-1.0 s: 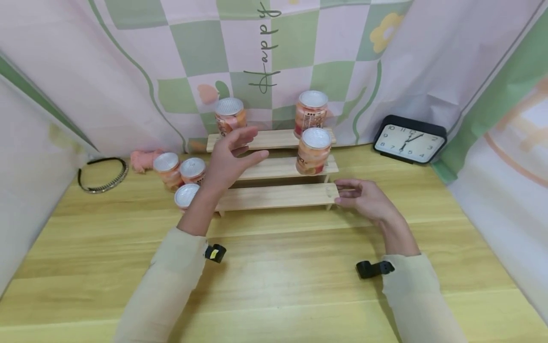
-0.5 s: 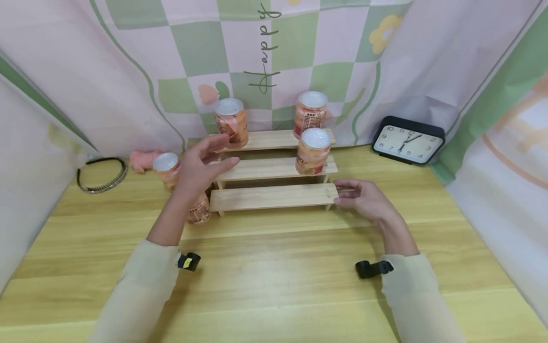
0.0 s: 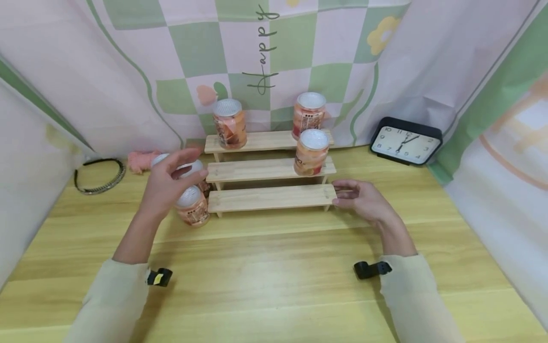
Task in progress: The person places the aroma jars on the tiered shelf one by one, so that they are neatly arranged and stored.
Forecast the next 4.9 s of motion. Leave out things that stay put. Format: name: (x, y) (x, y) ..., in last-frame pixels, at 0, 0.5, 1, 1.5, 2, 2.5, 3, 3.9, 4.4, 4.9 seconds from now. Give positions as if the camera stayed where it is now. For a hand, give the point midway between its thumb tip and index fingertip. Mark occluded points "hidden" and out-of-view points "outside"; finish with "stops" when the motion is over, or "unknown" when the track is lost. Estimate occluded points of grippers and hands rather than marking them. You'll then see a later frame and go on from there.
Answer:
peach aroma jar with white lid: (193, 207) (193, 207) (193, 207) (192, 205) (191, 204) (188, 198) (192, 190) (209, 172) (218, 166) (226, 160)
left hand: (214, 161) (196, 176) (198, 189) (202, 197) (201, 197) (196, 187) (199, 180) (218, 159) (227, 154) (235, 148)

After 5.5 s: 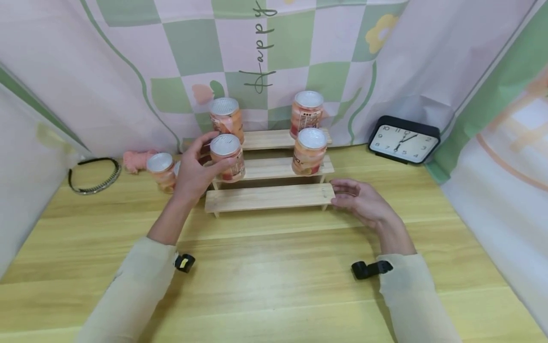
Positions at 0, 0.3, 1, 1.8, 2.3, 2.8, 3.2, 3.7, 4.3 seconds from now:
peach aroma jar with white lid: (191, 176) (191, 176) (191, 176) (191, 176) (190, 179) (191, 182) (189, 186) (188, 186) (192, 190)
left hand: (237, 146) (240, 145) (239, 147) (204, 157) (205, 165) (208, 174) stops

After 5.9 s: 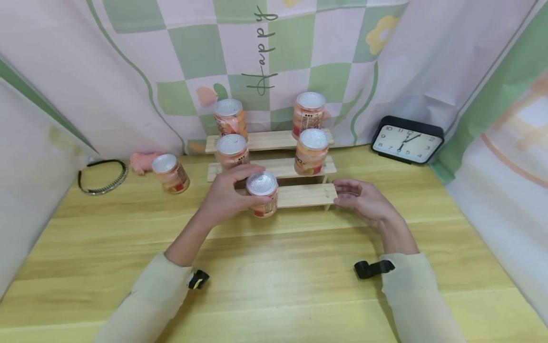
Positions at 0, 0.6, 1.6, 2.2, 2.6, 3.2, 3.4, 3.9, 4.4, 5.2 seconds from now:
peach aroma jar with white lid: (263, 194) (287, 189) (301, 185) (307, 185) (313, 187) (319, 188) stops
left hand: (278, 184) (305, 178) (320, 174) (326, 177) (331, 178) (338, 180) (339, 180) (333, 178) (303, 176) (259, 178)

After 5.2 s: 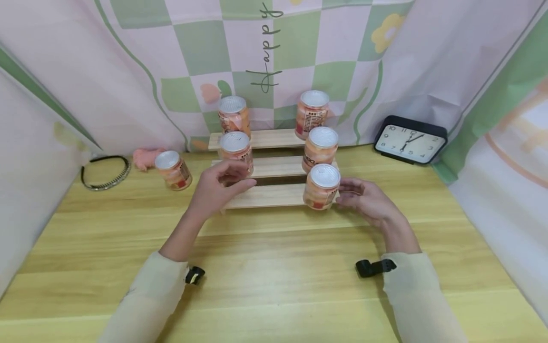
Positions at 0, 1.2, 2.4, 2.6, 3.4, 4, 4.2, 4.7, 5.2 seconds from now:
peach aroma jar with white lid: (174, 171) (174, 171) (174, 170) (174, 170) (177, 173) (180, 180) (181, 182) (193, 188) (204, 192)
left hand: (262, 175) (195, 162) (182, 160) (182, 159) (184, 161) (187, 169) (188, 172) (199, 178) (210, 181)

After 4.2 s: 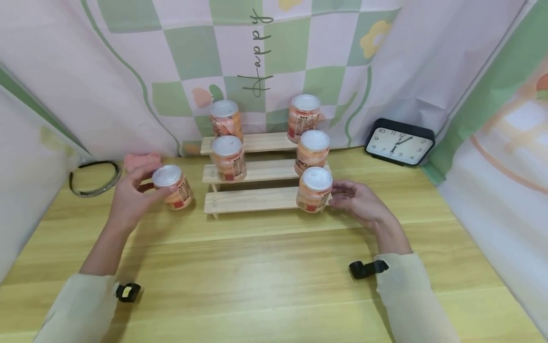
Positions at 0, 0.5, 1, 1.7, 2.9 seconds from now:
peach aroma jar with white lid: (173, 187) (185, 193) (197, 196) (215, 197) (234, 194)
left hand: (180, 176) (191, 182) (203, 185) (223, 187) (245, 186)

